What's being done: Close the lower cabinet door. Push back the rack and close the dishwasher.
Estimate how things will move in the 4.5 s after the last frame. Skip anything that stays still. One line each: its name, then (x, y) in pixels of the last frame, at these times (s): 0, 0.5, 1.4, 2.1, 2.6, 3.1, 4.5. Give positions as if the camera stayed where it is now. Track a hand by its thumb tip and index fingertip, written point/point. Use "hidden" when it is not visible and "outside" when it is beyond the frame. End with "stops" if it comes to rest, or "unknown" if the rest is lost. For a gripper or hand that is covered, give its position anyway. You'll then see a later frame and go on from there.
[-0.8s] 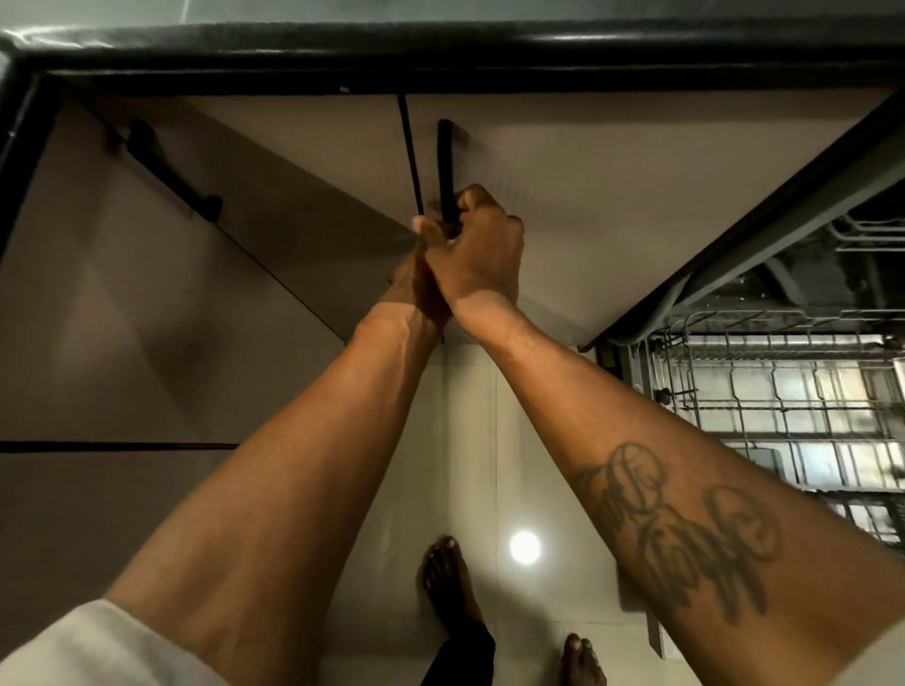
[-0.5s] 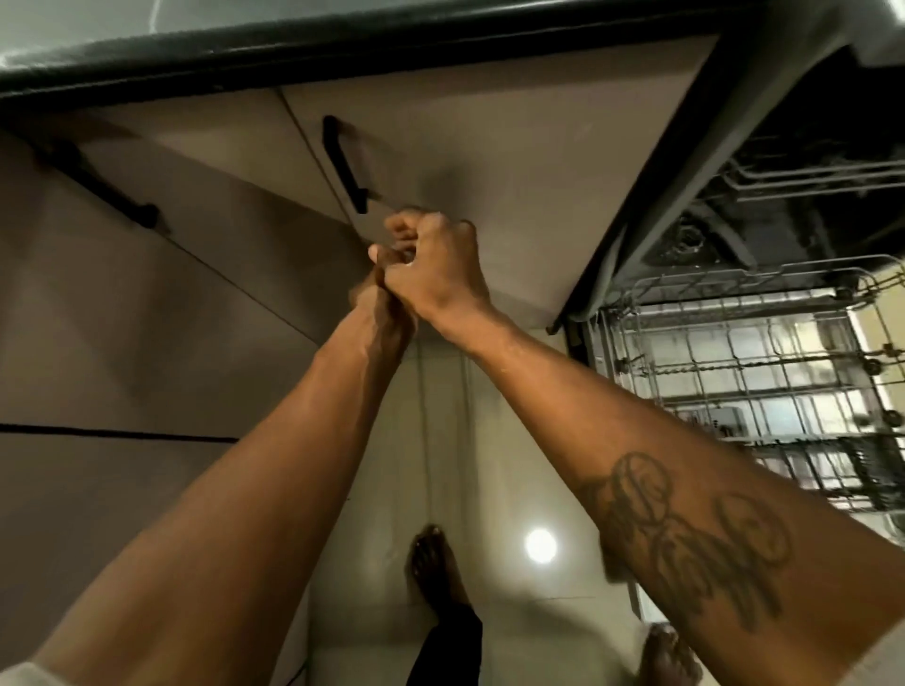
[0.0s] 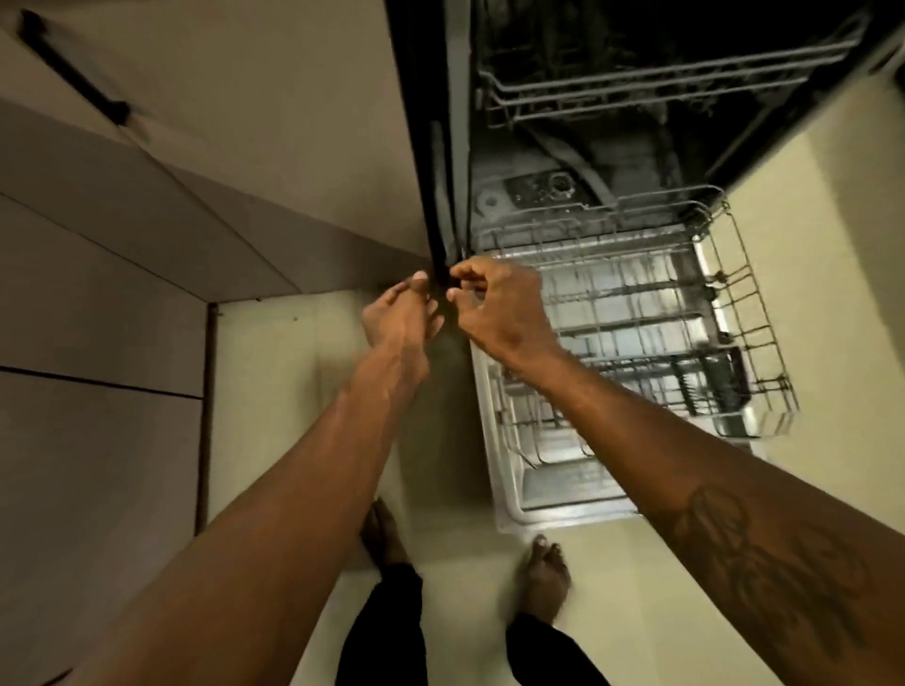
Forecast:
lower wire dishwasher rack: (629, 325) (629, 325) (608, 322) (591, 216) (584, 187) (584, 176) hidden
left hand: (426, 280)/(429, 280) (585, 346)/(580, 343) (648, 437)/(657, 443) (612, 274)/(618, 275) (590, 198)/(592, 202) (585, 165)/(579, 172) (584, 541)/(587, 544)
right hand: (449, 293)/(451, 273) (620, 356)/(617, 344) (728, 445)/(698, 432) (672, 268)/(648, 261) (653, 202)/(636, 202) (642, 177)/(631, 178) (681, 532)/(669, 524)

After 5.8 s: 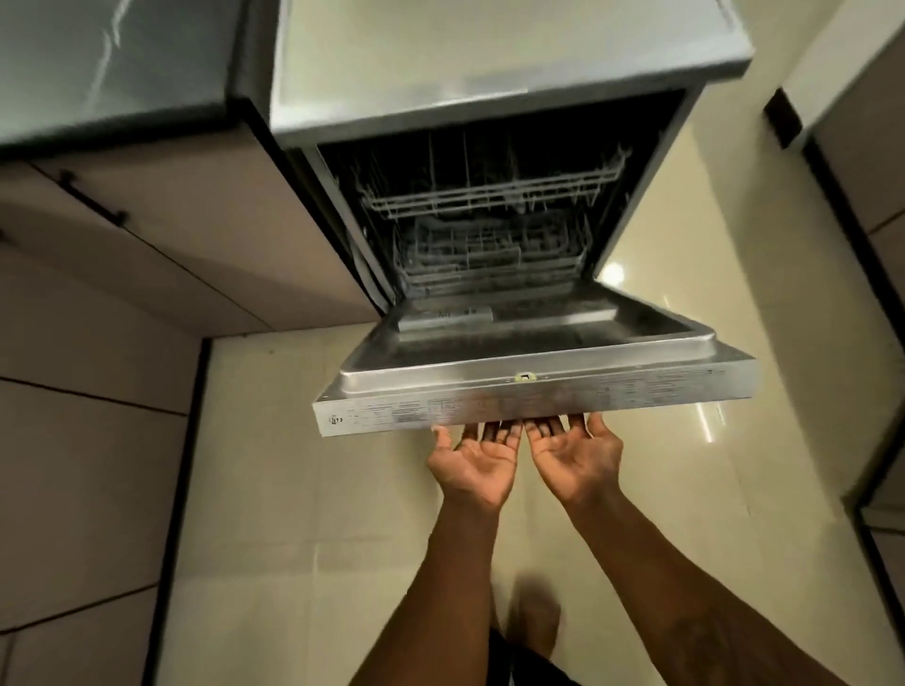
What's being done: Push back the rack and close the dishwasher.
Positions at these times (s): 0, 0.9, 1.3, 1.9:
stainless steel dishwasher door: (523, 347) (513, 218) (508, 219) (506, 212)
left hand: (442, 422)/(480, 407) (406, 146)/(455, 152) (411, 122)/(460, 133) (412, 113)/(456, 124)
right hand: (589, 407)/(562, 392) (564, 123)/(539, 131) (558, 100)/(533, 114) (560, 86)/(532, 102)

